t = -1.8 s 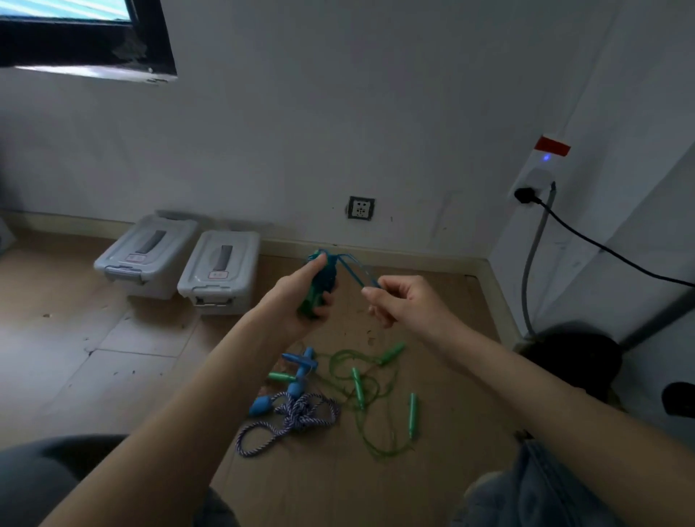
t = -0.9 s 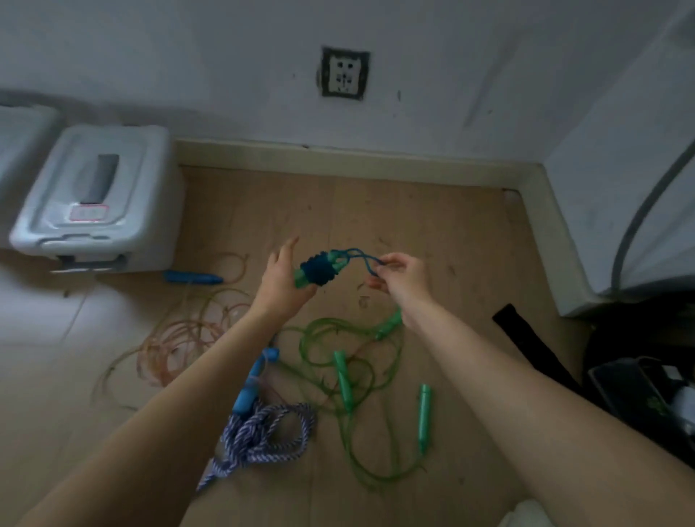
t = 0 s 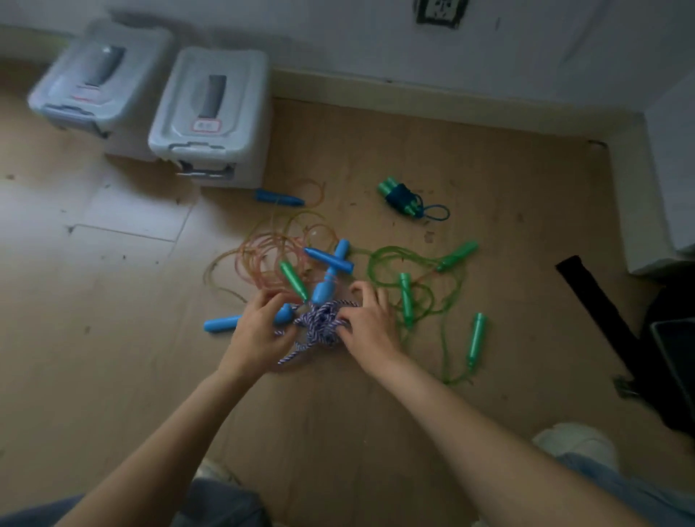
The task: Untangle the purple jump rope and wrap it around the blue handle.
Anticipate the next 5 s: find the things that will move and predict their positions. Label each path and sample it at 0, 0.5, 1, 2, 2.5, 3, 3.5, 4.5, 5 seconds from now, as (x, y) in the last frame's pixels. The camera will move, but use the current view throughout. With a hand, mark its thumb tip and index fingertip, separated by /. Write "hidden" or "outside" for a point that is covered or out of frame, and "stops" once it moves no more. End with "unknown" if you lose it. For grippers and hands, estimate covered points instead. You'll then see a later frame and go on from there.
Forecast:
purple jump rope with blue handles: (317, 323) (374, 267) (486, 276) (415, 240) (436, 238) (511, 322) (579, 299) (473, 306) (459, 379)
left hand: (296, 328)/(297, 306) (362, 211)/(369, 213) (289, 89)/(306, 133) (427, 242)/(437, 251) (382, 278)/(441, 272) (368, 298)/(400, 239) (487, 292)/(476, 311) (502, 314)/(489, 253) (506, 339)/(471, 307)
right hand: (337, 321)/(335, 317) (513, 55)/(484, 70) (639, 220)/(668, 267) unknown

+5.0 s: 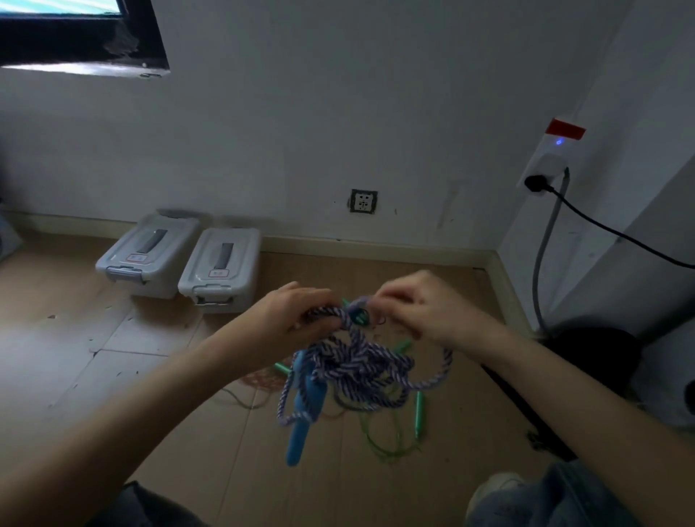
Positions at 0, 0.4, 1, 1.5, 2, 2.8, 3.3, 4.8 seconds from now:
purple jump rope with blue handles: (353, 364) (331, 351) (298, 342) (314, 343) (364, 307) (336, 289) (387, 298) (385, 344)
left hand: (343, 324)/(343, 325) (346, 334)/(338, 333) (317, 311)/(312, 305) (319, 294)/(319, 296) (293, 304)/(288, 305) (277, 282)/(272, 279) (257, 294)/(252, 282) (347, 372)/(359, 318)
right hand: (362, 301)/(369, 323) (375, 320)/(380, 224) (435, 318)/(446, 331) (399, 280)/(399, 292) (394, 276)/(402, 292) (402, 246)/(405, 265) (448, 240)/(453, 268) (398, 235)/(386, 250)

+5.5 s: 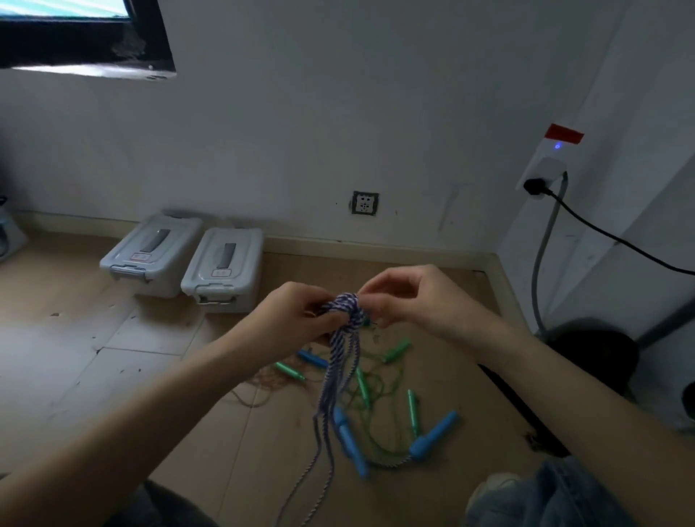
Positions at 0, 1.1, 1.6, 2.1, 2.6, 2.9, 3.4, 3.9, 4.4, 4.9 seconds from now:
purple jump rope with blue handles: (343, 326) (360, 315) (339, 343) (338, 352) (349, 341) (325, 337) (345, 331) (346, 365) (347, 445) (341, 447)
left hand: (347, 316)/(353, 319) (332, 305)/(330, 317) (299, 218)/(334, 223) (314, 283)/(326, 277) (335, 357)/(317, 376) (329, 292)/(347, 294) (312, 317)/(308, 337) (359, 311)/(369, 318) (347, 359)/(352, 362) (300, 514)/(284, 486)
right hand: (356, 304)/(358, 300) (392, 270)/(415, 276) (376, 320)/(382, 332) (380, 319)/(368, 316) (416, 234)/(401, 220) (391, 343)/(385, 269) (359, 310)/(377, 320) (357, 371)/(342, 307) (377, 381)/(367, 376) (328, 484)/(329, 458)

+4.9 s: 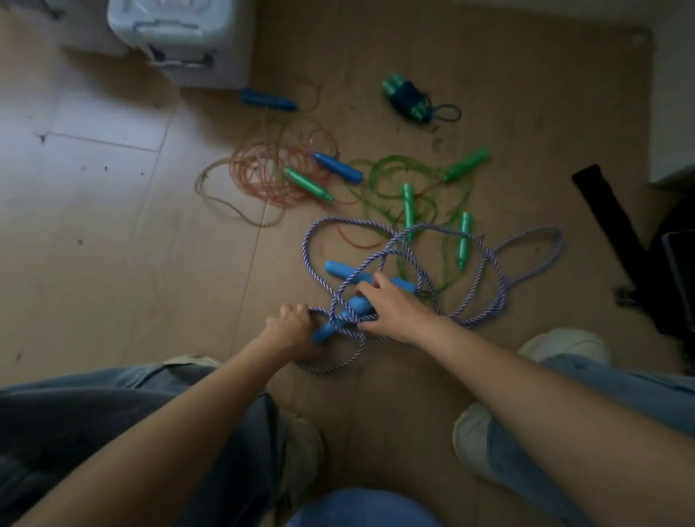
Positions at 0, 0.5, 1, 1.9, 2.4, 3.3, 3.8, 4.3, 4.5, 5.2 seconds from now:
purple jump rope with blue handles: (375, 285) (378, 279) (391, 262) (409, 235) (420, 245) hidden hidden hidden hidden (474, 447)
left hand: (324, 345)/(306, 314) (318, 311)/(301, 277) (362, 308)/(334, 275) (297, 221)/(278, 193) (380, 282)/(376, 273) unknown
right hand: (356, 324)/(358, 295) (363, 241)/(355, 239) (400, 270)/(386, 270) (437, 224)/(458, 196) (425, 238)/(433, 220) unknown

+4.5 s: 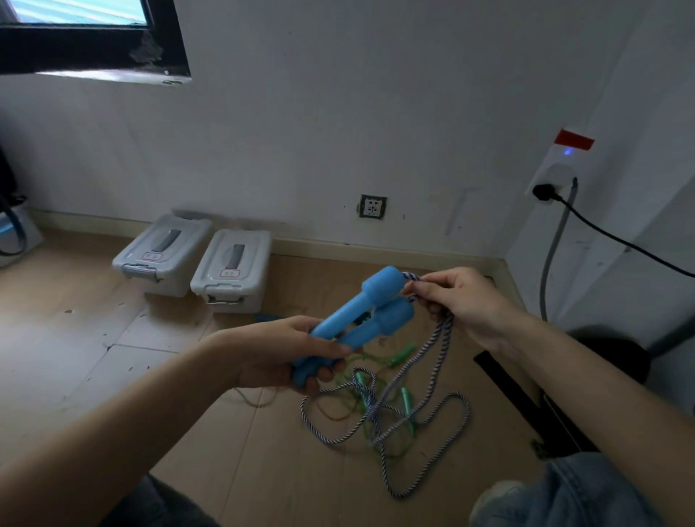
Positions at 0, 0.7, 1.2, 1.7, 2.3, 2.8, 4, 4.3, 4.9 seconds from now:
purple jump rope with blue handles: (371, 318) (374, 461) (406, 353) (326, 299) (388, 451) (379, 284) (418, 335) (355, 285) (302, 297)
left hand: (352, 356)/(359, 353) (332, 474)/(330, 474) (356, 404)/(374, 407) (321, 324)/(321, 322) (346, 450)/(352, 436) (367, 333)/(375, 315) (390, 367)/(383, 311) (359, 318)/(360, 317) (284, 323)/(276, 311)
right hand: (406, 285)/(398, 293) (370, 447)/(368, 442) (414, 336)/(375, 338) (383, 345)/(386, 349) (381, 372)/(384, 374) (380, 376)/(373, 387) (391, 349)/(387, 351) (377, 385)/(348, 352) (385, 339)/(405, 366)

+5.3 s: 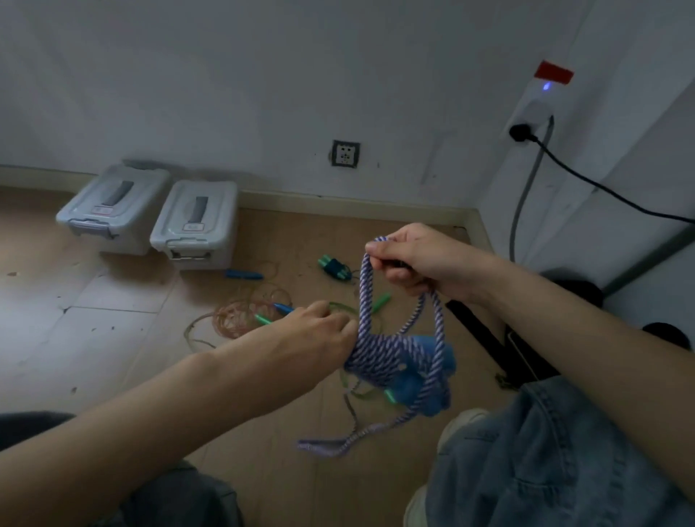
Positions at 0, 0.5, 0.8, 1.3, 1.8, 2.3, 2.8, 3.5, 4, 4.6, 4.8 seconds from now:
purple jump rope with blue handles: (382, 361) (351, 338) (375, 274) (339, 210) (315, 268) (363, 341) (377, 326) (388, 298) (344, 204) (348, 339) (382, 377)
left hand: (329, 355)/(349, 343) (309, 317)/(380, 283) (340, 296)/(360, 251) (319, 238)/(341, 237) (298, 289)/(286, 268) (331, 340)/(344, 307) (305, 339)/(364, 276) (347, 312)/(379, 273) (320, 235)/(333, 230) (318, 337)/(325, 324) (335, 365)/(361, 354)
right hand: (362, 245)/(378, 268) (382, 271)/(416, 286) (383, 284)/(409, 277) (329, 267)/(317, 271) (328, 292)/(347, 295) (343, 287)/(359, 295) (373, 277)/(375, 274) (394, 277)/(373, 260) (314, 274)/(308, 279) (338, 288)/(357, 294) (347, 287)/(364, 301)

